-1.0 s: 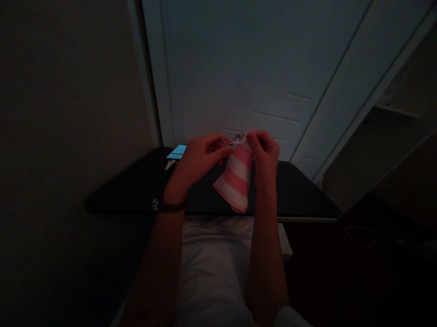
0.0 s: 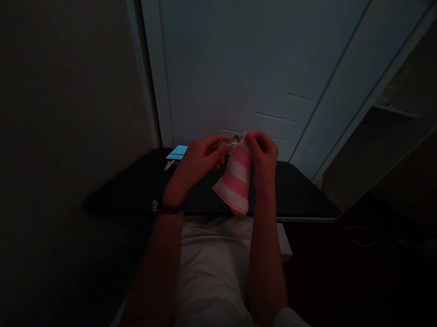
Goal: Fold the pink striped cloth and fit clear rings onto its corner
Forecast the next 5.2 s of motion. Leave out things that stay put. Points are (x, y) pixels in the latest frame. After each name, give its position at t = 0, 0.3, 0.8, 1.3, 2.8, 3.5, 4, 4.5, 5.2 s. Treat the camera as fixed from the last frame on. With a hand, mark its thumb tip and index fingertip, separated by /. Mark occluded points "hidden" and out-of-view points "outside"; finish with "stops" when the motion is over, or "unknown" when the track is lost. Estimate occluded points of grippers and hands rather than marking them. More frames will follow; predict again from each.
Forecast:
left hand: (232, 149)/(234, 142) (234, 153)/(233, 142) (230, 147)/(230, 139) (229, 147)/(229, 142) (231, 153)/(232, 139) (234, 161)/(235, 146) (230, 147)/(228, 136) stops

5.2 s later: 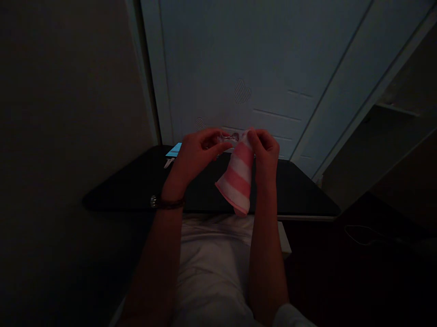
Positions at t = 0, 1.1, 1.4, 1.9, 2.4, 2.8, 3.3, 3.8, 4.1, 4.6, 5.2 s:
clear plastic ring with clip: (226, 139) (223, 137) (222, 138) (222, 139) (219, 138) (214, 139) (214, 139) (214, 145) (216, 140) stops
left hand: (231, 146)/(231, 138) (229, 144)/(228, 132) (228, 144)/(230, 133) (228, 145)/(228, 134) (226, 141)/(225, 134) (221, 141)/(224, 136) (219, 139)/(221, 133) (222, 148)/(219, 133) (223, 146)/(214, 135) (223, 145)/(216, 134) (221, 143)/(213, 133)

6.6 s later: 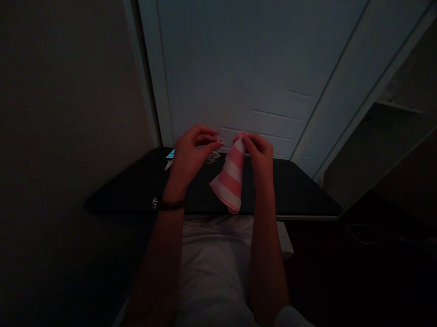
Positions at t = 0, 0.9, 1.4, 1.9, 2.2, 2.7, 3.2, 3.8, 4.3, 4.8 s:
pink and white striped cloth: (230, 179) (230, 178) (229, 178) (230, 179) (231, 179) (233, 179) (229, 177) (224, 175) (226, 171) (227, 173)
clear plastic ring with clip: (218, 140) (224, 143) (223, 144) (224, 144) (225, 144) (224, 141) (220, 142) (214, 138) (211, 134) (210, 135)
left hand: (223, 145)/(218, 137) (229, 148)/(226, 140) (228, 148)/(224, 146) (228, 152)/(228, 150) (229, 152)/(228, 142) (230, 150)/(231, 136) (227, 148)/(228, 138) (223, 142)/(217, 131) (222, 138)/(212, 127) (223, 137)/(211, 126)
right hand: (246, 138)/(239, 138) (237, 139)/(235, 141) (233, 141)/(232, 144) (234, 141)/(233, 144) (233, 141)/(231, 143) (237, 141)/(234, 143) (230, 144)/(227, 145) (229, 145)/(223, 144) (231, 143)/(223, 141) (224, 148)/(222, 141)

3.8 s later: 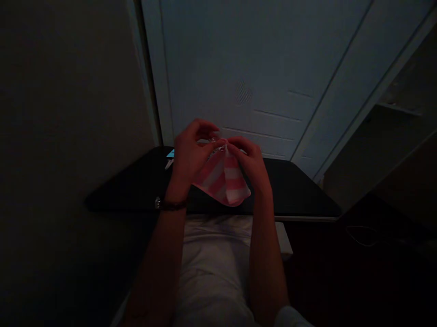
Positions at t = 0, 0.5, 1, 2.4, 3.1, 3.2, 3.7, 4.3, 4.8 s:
pink and white striped cloth: (224, 175) (226, 171) (227, 173) (231, 176) (232, 177) (232, 178) (237, 167) (241, 164) (237, 178)
clear plastic ring with clip: (214, 138) (212, 134) (211, 136) (220, 147) (224, 148) (224, 149) (228, 146) (227, 149) (224, 168)
left hand: (224, 142)/(218, 132) (222, 138)/(213, 127) (224, 137)/(212, 126) (228, 152)/(224, 147) (227, 153)/(225, 148) (227, 154)/(225, 150) (231, 150)/(226, 147) (232, 150)/(233, 150) (228, 168)/(228, 169)
right hand: (229, 145)/(224, 145) (231, 143)/(223, 141) (225, 148)/(223, 141) (230, 152)/(228, 149) (234, 144)/(229, 154) (232, 147)/(228, 154) (235, 134)/(230, 150) (241, 140)/(232, 152) (235, 164)/(230, 169)

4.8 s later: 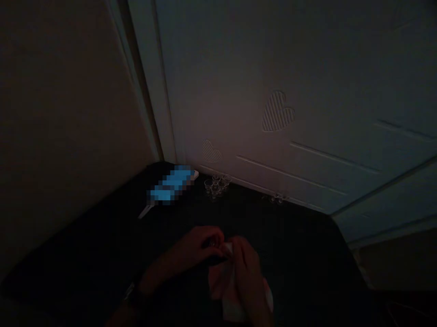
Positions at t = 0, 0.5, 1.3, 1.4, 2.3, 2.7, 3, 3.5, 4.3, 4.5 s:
pink and white striped cloth: (231, 284) (224, 261) (234, 274) (235, 270) (207, 275) (202, 268) (212, 264) (216, 267) (216, 261) (219, 258)
clear plastic ring with clip: (218, 245) (211, 238) (219, 250) (218, 246) (180, 248) (175, 243) (173, 240) (179, 238) (203, 252) (210, 250)
left hand: (224, 251)/(224, 247) (219, 243)/(218, 239) (224, 255)/(223, 252) (223, 250)/(222, 248) (184, 249)/(183, 249) (179, 243)/(179, 241) (175, 240)/(175, 236) (182, 234)/(179, 234) (207, 250)/(210, 254) (211, 252)/(214, 250)
right hand: (238, 244)/(228, 246) (230, 241)/(229, 232) (245, 251)/(240, 253) (243, 248)/(239, 249) (236, 272)/(232, 264) (228, 285)/(224, 273) (246, 261)/(241, 264) (249, 262)/(253, 256) (246, 293)/(251, 279) (255, 291)/(258, 282)

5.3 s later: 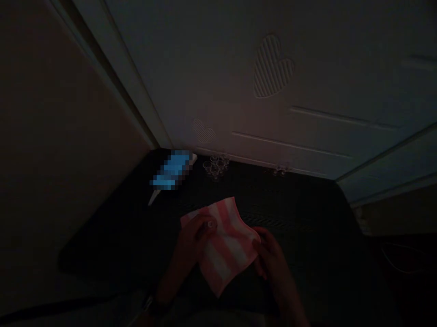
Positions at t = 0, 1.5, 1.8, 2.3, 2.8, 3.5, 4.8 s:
pink and white striped cloth: (224, 243) (217, 246) (217, 249) (220, 252) (219, 254) (222, 251) (228, 248)
clear plastic ring with clip: (211, 224) (222, 225) (224, 225) (224, 226) (221, 230) (223, 230) (216, 236)
left hand: (212, 228)/(214, 224) (190, 218)/(191, 215) (201, 221)/(203, 218) (216, 221)/(219, 216) (212, 226)/(216, 221) (220, 232)/(219, 226) (214, 240)/(221, 235)
right hand: (256, 238)/(252, 232) (225, 233)/(223, 225) (224, 234)/(223, 227) (223, 234)/(221, 228) (223, 237)/(219, 230) (224, 238)/(218, 231) (219, 242)/(218, 242)

